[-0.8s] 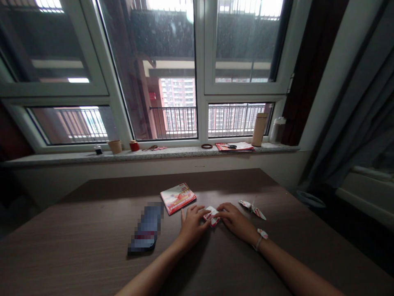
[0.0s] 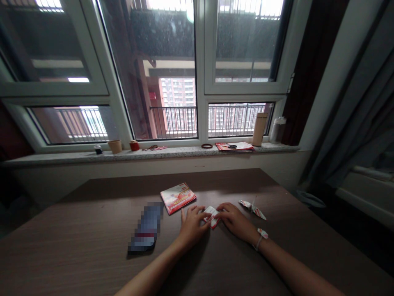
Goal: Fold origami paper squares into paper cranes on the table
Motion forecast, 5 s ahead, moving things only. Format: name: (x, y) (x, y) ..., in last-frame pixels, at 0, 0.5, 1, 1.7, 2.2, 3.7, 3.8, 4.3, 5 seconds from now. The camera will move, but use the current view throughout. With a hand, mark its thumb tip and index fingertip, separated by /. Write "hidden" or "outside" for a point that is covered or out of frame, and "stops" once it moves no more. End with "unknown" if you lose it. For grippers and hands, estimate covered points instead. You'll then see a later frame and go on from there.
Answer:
left hand: (210, 222)/(212, 217) (210, 228)/(212, 217) (211, 228)/(212, 218) (212, 228)/(211, 218) (211, 228)/(210, 218) (207, 219)/(206, 208) (207, 220)/(205, 208) (207, 220)/(206, 211) (208, 224)/(204, 224)
right hand: (222, 218)/(213, 219) (221, 220)/(213, 219) (218, 224)/(214, 221) (214, 225)/(216, 223) (214, 229)/(216, 222) (213, 229)/(215, 224) (213, 230)/(215, 224) (213, 230)/(207, 215) (213, 231)/(207, 213)

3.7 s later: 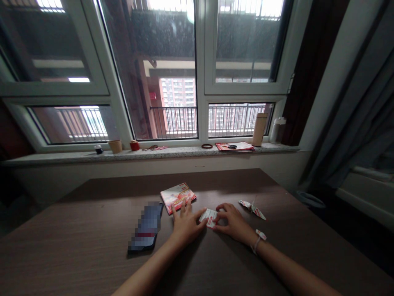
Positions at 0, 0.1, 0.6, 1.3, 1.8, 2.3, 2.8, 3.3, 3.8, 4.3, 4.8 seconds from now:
left hand: (207, 219)/(205, 208) (207, 220)/(205, 208) (207, 220)/(206, 210) (208, 224)/(204, 224) (205, 221)/(203, 225) (206, 219)/(205, 210) stops
right hand: (213, 229)/(215, 223) (213, 230)/(214, 224) (213, 230)/(207, 215) (213, 230)/(207, 212) (212, 230)/(207, 212) (213, 229)/(210, 217) (213, 230)/(208, 212) (213, 229)/(210, 219) (213, 230)/(214, 220) (213, 230)/(214, 218) (215, 225)/(213, 213)

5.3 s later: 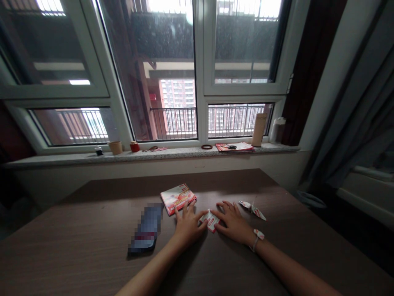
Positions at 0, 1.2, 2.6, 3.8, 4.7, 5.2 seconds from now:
left hand: (208, 221)/(208, 211) (211, 220)/(208, 208) (212, 225)/(210, 214) (210, 236)/(208, 216) (212, 225)/(209, 215) (211, 227)/(210, 216)
right hand: (215, 226)/(211, 211) (222, 218)/(216, 217) (217, 218)/(216, 218) (214, 215)/(213, 215) stops

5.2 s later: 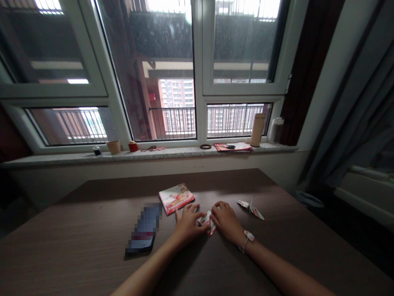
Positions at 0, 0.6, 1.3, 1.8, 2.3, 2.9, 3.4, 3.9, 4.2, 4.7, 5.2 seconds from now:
left hand: (209, 226)/(208, 215) (210, 227)/(208, 217) (211, 227)/(207, 217) (212, 227)/(207, 217) (211, 228)/(207, 216) (211, 227)/(208, 216) (209, 228)/(209, 218) (209, 229)/(210, 222) stops

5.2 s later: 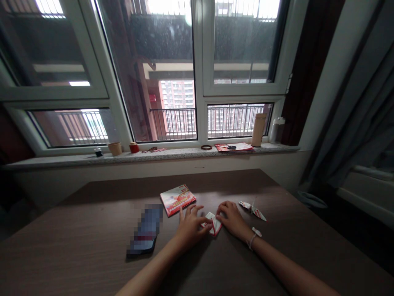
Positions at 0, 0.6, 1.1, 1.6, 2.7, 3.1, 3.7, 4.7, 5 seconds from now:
right hand: (218, 217)/(217, 216) (223, 211)/(218, 215) (216, 216)/(216, 218) (216, 224)/(216, 218) (217, 219)/(218, 220) (217, 217)/(218, 217) (217, 215)/(216, 215) (220, 214)/(218, 214) (219, 220)/(218, 218)

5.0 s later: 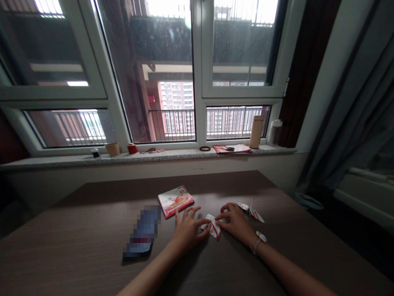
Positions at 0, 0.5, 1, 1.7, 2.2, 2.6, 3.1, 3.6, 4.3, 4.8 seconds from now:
right hand: (217, 223)/(216, 220) (217, 219)/(217, 220) (217, 228)/(217, 221) (219, 239)/(217, 222) (215, 228)/(217, 221) (218, 238)/(217, 221) (216, 224)/(218, 221) (217, 238)/(217, 221) (217, 229)/(218, 219) (217, 221)/(218, 222)

